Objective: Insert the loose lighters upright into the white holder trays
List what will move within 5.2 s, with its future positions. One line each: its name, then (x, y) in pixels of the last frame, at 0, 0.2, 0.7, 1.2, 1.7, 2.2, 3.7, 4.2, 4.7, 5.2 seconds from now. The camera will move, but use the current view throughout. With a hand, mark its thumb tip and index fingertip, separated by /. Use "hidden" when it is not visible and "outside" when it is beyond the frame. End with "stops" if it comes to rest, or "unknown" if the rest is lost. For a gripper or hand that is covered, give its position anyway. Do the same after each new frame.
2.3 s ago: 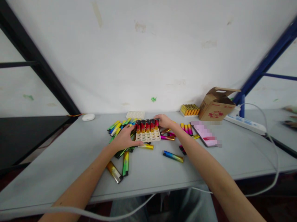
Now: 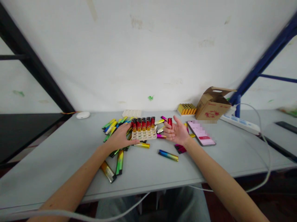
red and gold lighter: (170, 124) (172, 125) (170, 126) (171, 126) (168, 124) (165, 123) (154, 125) stops
right hand: (171, 115)/(170, 127) (173, 115)/(174, 128) (169, 119)/(171, 128) (169, 118)/(171, 128) (169, 117)/(164, 122) (163, 121)/(163, 115) (157, 131)/(155, 118) (152, 140)/(154, 125) (151, 139)/(154, 125) (161, 130)/(160, 125)

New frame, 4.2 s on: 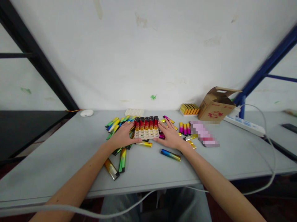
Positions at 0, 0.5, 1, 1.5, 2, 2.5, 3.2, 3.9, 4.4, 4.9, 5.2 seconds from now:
purple and gold lighter: (165, 136) (165, 136) (165, 136) (165, 136) (165, 136) (168, 132) (173, 123) (175, 124) (175, 124) stops
right hand: (154, 139)/(156, 124) (153, 139)/(156, 124) (163, 129)/(162, 125) (170, 124)/(165, 120) (163, 139)/(162, 137) (165, 135)/(165, 132) (173, 113)/(171, 125) (175, 116)/(177, 127) (174, 118)/(176, 126) stops

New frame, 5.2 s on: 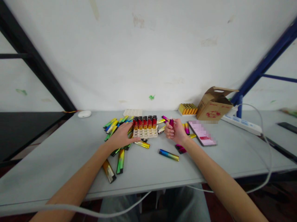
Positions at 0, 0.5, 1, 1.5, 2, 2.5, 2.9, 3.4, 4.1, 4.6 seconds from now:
purple and gold lighter: (171, 125) (168, 125) (166, 122) (162, 125) (149, 125) (138, 126) stops
right hand: (170, 120)/(172, 127) (169, 117)/(165, 125) (165, 120)/(163, 119) (160, 128)/(158, 122) (148, 125)/(144, 120) (138, 127)/(136, 123) (141, 126)/(136, 122) (163, 113)/(159, 109) (166, 121)/(166, 117) (167, 120)/(166, 119)

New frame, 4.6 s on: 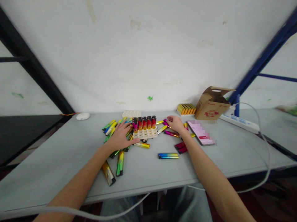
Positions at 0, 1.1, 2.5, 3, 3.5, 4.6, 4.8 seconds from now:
purple and gold lighter: (168, 120) (166, 114) (165, 118) (165, 119) (165, 119) (162, 121) (162, 122)
right hand: (166, 121)/(166, 119) (166, 109)/(163, 113) (164, 111)/(166, 120) (165, 112)/(166, 121) (165, 110)/(166, 122) (161, 114)/(162, 124) (160, 113)/(161, 125)

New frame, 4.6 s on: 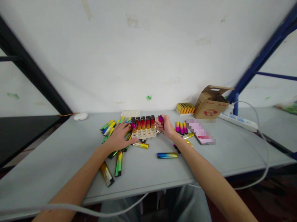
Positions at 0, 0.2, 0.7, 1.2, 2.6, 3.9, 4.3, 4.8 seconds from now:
purple and gold lighter: (161, 121) (160, 121) (158, 120) (150, 127) (140, 127) stops
purple and gold lighter: hidden hidden hidden (168, 126) (168, 126) (168, 126) (168, 124) (171, 113)
right hand: (159, 113)/(160, 124) (159, 113)/(160, 125) (157, 121)/(155, 122) (147, 124)/(143, 129) (140, 128)/(140, 125) (167, 120)/(164, 116) (167, 126)/(166, 124) (166, 110)/(167, 112)

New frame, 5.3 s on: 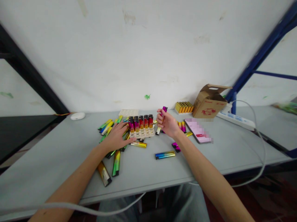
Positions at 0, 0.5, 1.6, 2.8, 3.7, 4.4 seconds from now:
purple and gold lighter: (163, 113) (160, 120) (157, 122) (155, 118) (150, 120) (143, 126)
right hand: (161, 109)/(159, 112) (162, 108)/(162, 123) (156, 116)/(158, 124) (154, 115)/(149, 116) (149, 120)/(149, 113) (143, 128)/(143, 122)

